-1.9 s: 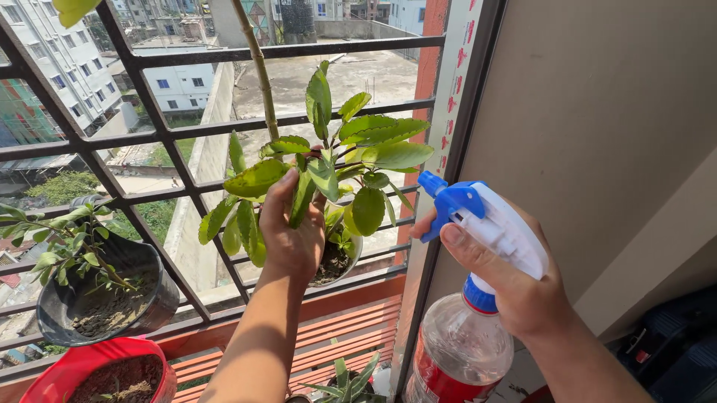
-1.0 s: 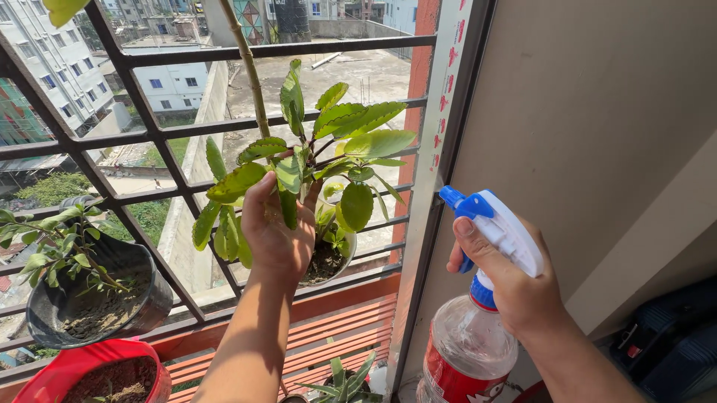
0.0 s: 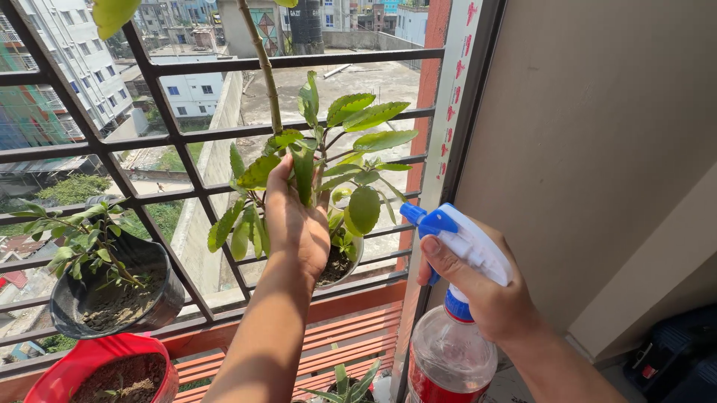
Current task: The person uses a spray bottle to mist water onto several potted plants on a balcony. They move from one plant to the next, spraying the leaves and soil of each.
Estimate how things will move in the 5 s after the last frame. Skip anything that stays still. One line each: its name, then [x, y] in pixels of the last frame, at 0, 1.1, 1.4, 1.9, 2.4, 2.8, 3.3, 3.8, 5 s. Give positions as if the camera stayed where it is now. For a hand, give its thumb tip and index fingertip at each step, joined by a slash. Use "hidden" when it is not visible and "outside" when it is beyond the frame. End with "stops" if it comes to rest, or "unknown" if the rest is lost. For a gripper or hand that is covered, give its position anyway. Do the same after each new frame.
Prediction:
clear spray bottle with red label and blue-white trigger: [456, 330] [436, 298] [475, 381] outside outside outside outside outside outside
left hand: [282, 162]/[299, 154] [317, 6]/outside [361, 98]/[340, 43] [339, 183]/[311, 111] [340, 207]/[350, 140] [333, 208]/[339, 132] [328, 200]/[339, 126] [354, 175]/[336, 97] [374, 173]/[327, 75]
right hand: [427, 238]/[422, 257] [469, 106]/[421, 98] [537, 175]/[496, 173] unknown

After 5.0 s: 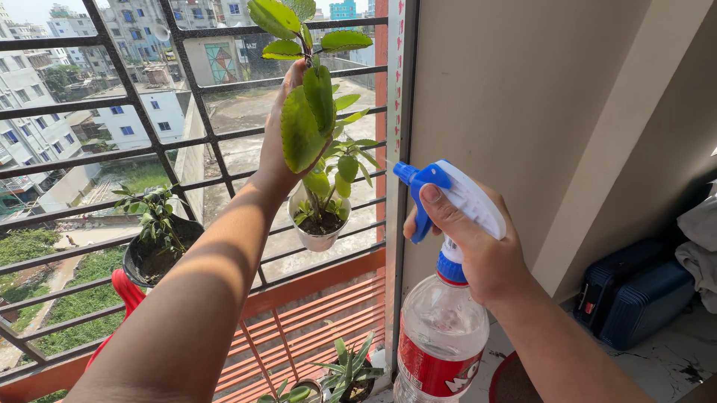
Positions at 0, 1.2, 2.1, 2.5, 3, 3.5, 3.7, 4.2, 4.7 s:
clear spray bottle with red label and blue-white trigger: [446, 302] [431, 342] [342, 350] [316, 333] [298, 322] [320, 304] [336, 297] [363, 286] [362, 281]
left hand: [334, 129]/[297, 63] [375, 304]/[341, 238] [346, 319]/[316, 279] [321, 255]/[312, 251] [298, 251]/[300, 257] [312, 234]/[309, 239] [326, 228]/[320, 238] [348, 212]/[338, 231] [346, 215]/[337, 235]
right hand: [431, 188]/[422, 214] [402, 242]/[407, 258] [329, 397]/[348, 314] [301, 368]/[324, 315] [276, 353]/[306, 309] [306, 334]/[324, 291] [322, 325]/[335, 285] [357, 311]/[352, 277] [362, 309]/[351, 276]

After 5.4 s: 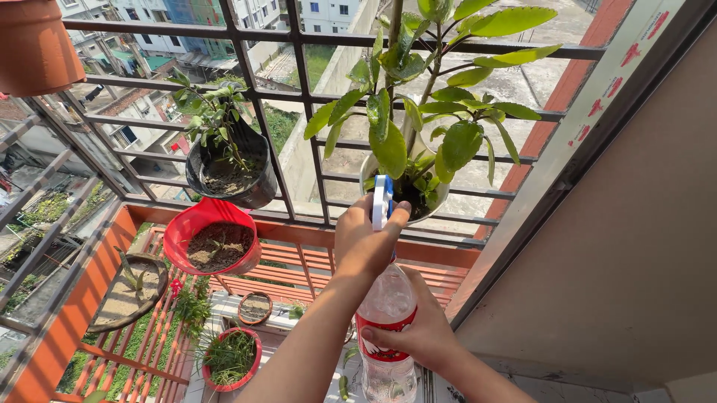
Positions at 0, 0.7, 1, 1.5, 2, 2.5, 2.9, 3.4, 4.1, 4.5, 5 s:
clear spray bottle with red label and blue-white trigger: [388, 298] [379, 289] [312, 288] [182, 264] [172, 245] [193, 233] [178, 231] [183, 241] [138, 251] [142, 243] [146, 238]
left hand: [408, 206]/[391, 212] [394, 203]/[381, 204] [301, 207]/[299, 215] [181, 170]/[185, 175] [171, 171]/[183, 173] [197, 166]/[198, 172] [189, 166]/[196, 167] [180, 176]/[188, 172] [159, 187]/[169, 189] [161, 180]/[174, 170] [172, 171]/[179, 175]
right hand: [365, 332]/[385, 271] [356, 326]/[377, 263] [298, 337]/[316, 263] [161, 311]/[204, 236] [148, 291]/[208, 231] [175, 273]/[213, 216] [161, 251]/[167, 214] [175, 262]/[200, 223] [256, 105]/[278, 114] [238, 80]/[234, 99] [265, 83]/[254, 99]

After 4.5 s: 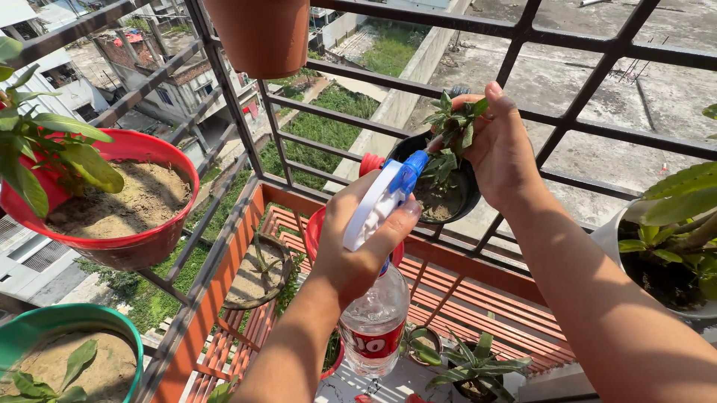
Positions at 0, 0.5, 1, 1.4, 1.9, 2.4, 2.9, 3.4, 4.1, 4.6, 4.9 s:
clear spray bottle with red label and blue-white trigger: [375, 284] [384, 281] [385, 285] [385, 290] [379, 298] [385, 292] [384, 289] [386, 302] [395, 303] [400, 304] [396, 312]
left hand: [411, 212]/[410, 195] [427, 204]/[423, 207] [431, 212]/[422, 218] [423, 206]/[416, 222] [417, 214]/[411, 226] [416, 226]/[411, 226] [404, 217]/[400, 233] [414, 226]/[409, 235] [419, 231]/[413, 237] [438, 224]/[429, 227] [449, 217]/[427, 229]
right hand: [495, 89]/[455, 106] [518, 96]/[484, 111] [522, 92]/[488, 110] [522, 91]/[488, 109] [523, 91]/[493, 107] [508, 114]/[482, 114] [509, 120]/[468, 124] [517, 132]/[479, 129] [526, 149]/[488, 144] [389, 352]/[411, 270] [376, 352]/[384, 289]

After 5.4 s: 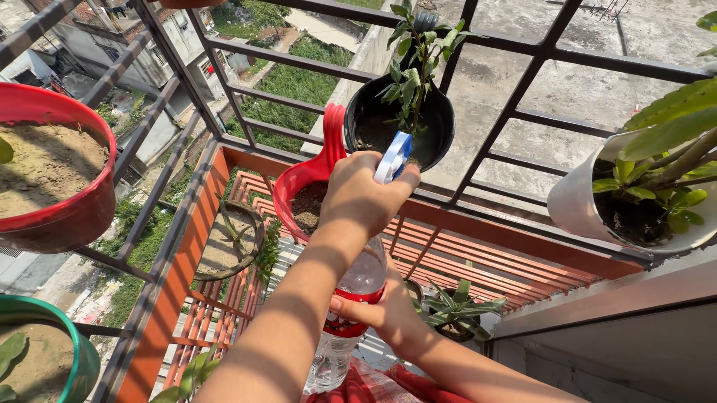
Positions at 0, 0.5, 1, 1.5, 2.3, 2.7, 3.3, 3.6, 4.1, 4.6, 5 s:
clear spray bottle with red label and blue-white trigger: [358, 271] [362, 265] [359, 263] [360, 251] [356, 265] [371, 290] [349, 209] [292, 145] [286, 40] outside outside
left hand: [415, 169]/[390, 186] [412, 169]/[392, 179] [402, 168]/[385, 179] [404, 157]/[389, 155] [399, 163]/[381, 159] [410, 195]/[397, 194] [328, 270]/[317, 172] [322, 252]/[282, 160] [333, 179]/[258, 84] [356, 56]/[324, 37] [368, 6]/[339, 27]
right hand: [333, 302]/[339, 251] [339, 300]/[349, 247] [338, 305]/[350, 243] [335, 298]/[348, 216] [337, 316]/[343, 235] [353, 336]/[360, 254] [343, 276]/[339, 185] [263, 94]/outside outside outside outside

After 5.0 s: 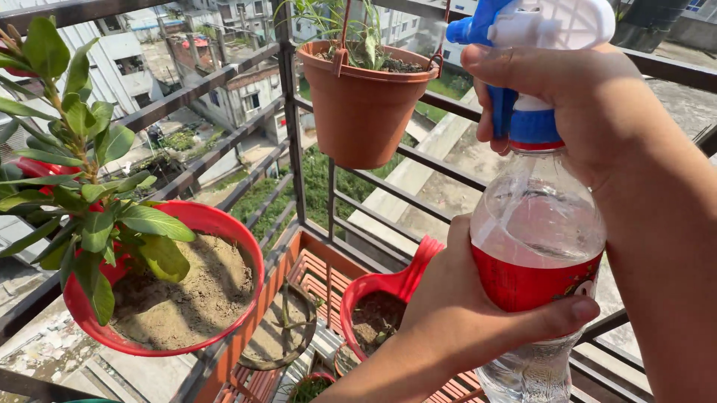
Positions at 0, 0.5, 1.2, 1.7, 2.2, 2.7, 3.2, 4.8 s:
clear spray bottle with red label and blue-white trigger: [537, 213] [520, 193] [510, 177] [491, 181] [492, 169] [505, 165] [451, 233] [461, 258]
left hand: [600, 310]/[494, 229] [572, 267]/[494, 212] [556, 243]/[497, 204] [527, 257]/[488, 187] [528, 247]/[500, 168] outside/[301, 20] outside outside
right hand: [480, 61]/[481, 73] [455, 48]/[454, 70] [433, 51]/[432, 60] [414, 40]/[424, 68] [424, 14]/[423, 30] outside [437, 105]/[435, 81] [457, 128]/[451, 115]

